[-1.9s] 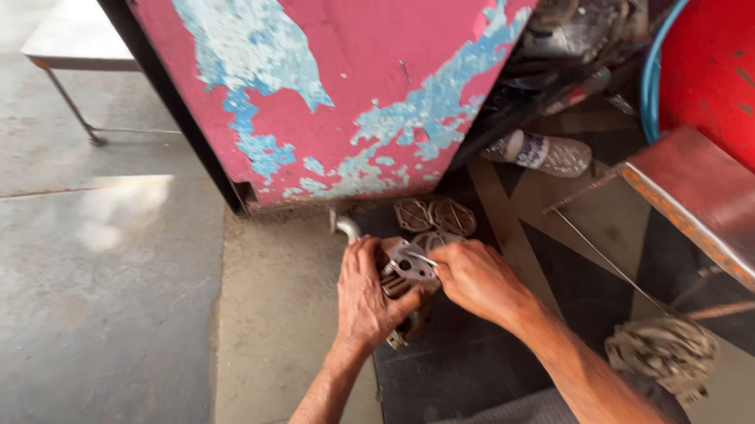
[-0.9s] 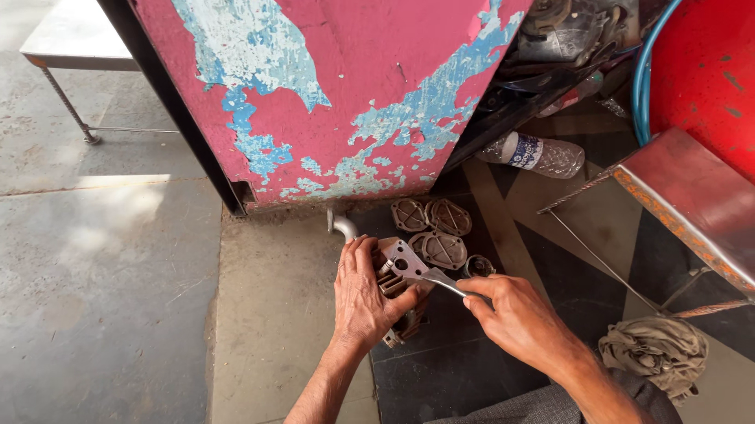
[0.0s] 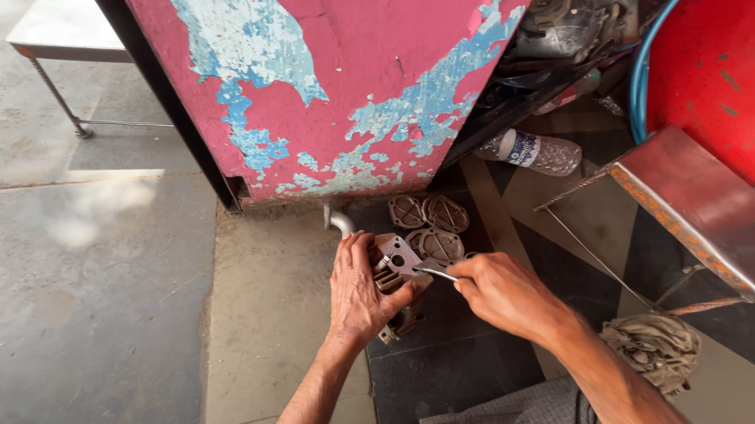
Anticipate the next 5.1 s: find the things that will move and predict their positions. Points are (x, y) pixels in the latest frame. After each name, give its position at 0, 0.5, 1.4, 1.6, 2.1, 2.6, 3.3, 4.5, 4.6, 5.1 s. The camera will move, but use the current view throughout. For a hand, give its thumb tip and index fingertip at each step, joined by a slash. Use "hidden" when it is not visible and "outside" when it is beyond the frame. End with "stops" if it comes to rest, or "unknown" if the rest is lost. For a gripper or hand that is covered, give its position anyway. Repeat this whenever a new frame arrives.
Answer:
flat metal scraper: (440, 273) (435, 265) (443, 273) (438, 267) (442, 274) (436, 268) (435, 261) (418, 248) (417, 244) (436, 270)
right hand: (459, 281)/(452, 269) (450, 273)/(446, 262) (460, 281)/(453, 267) (454, 277)/(451, 264) (456, 282)/(449, 268) (455, 279)/(447, 265) (444, 268)/(439, 257) (435, 258)/(430, 250) (430, 254)/(427, 245) (454, 280)/(444, 264)

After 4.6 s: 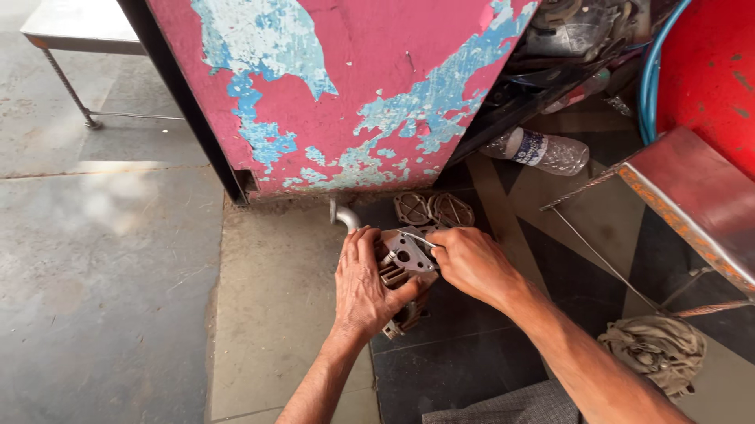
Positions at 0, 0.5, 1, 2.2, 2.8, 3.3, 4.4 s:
flat metal scraper: (423, 240) (443, 266) (427, 254) (458, 261) (436, 275) (437, 270) (427, 261)
right hand: (437, 250)/(433, 241) (461, 277)/(451, 261) (447, 263)/(437, 253) (479, 276)/(474, 261) (456, 289)/(447, 272) (455, 280)/(442, 266) (453, 267)/(434, 262)

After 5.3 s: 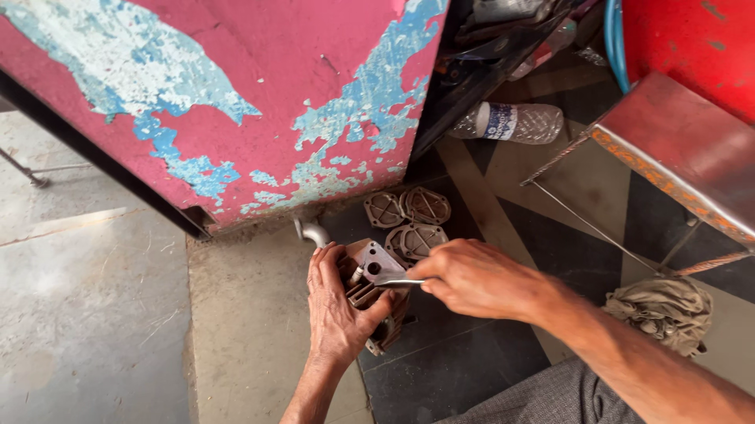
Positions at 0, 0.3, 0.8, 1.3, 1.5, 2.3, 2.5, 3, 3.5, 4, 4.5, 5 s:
flat metal scraper: (402, 280) (398, 279) (402, 279) (400, 280) (404, 282) (400, 285) (393, 280) (394, 282) (389, 275) (390, 281) (430, 256) (447, 286)
right hand: (426, 285)/(405, 276) (425, 283)/(408, 278) (428, 281)/(404, 275) (427, 284)/(407, 276) (431, 292)/(413, 277) (422, 291)/(406, 280) (420, 287)/(400, 277) (417, 289)/(400, 276) (410, 282)/(402, 277) (407, 284)/(406, 284) (444, 273)/(442, 255) (462, 316)/(461, 292)

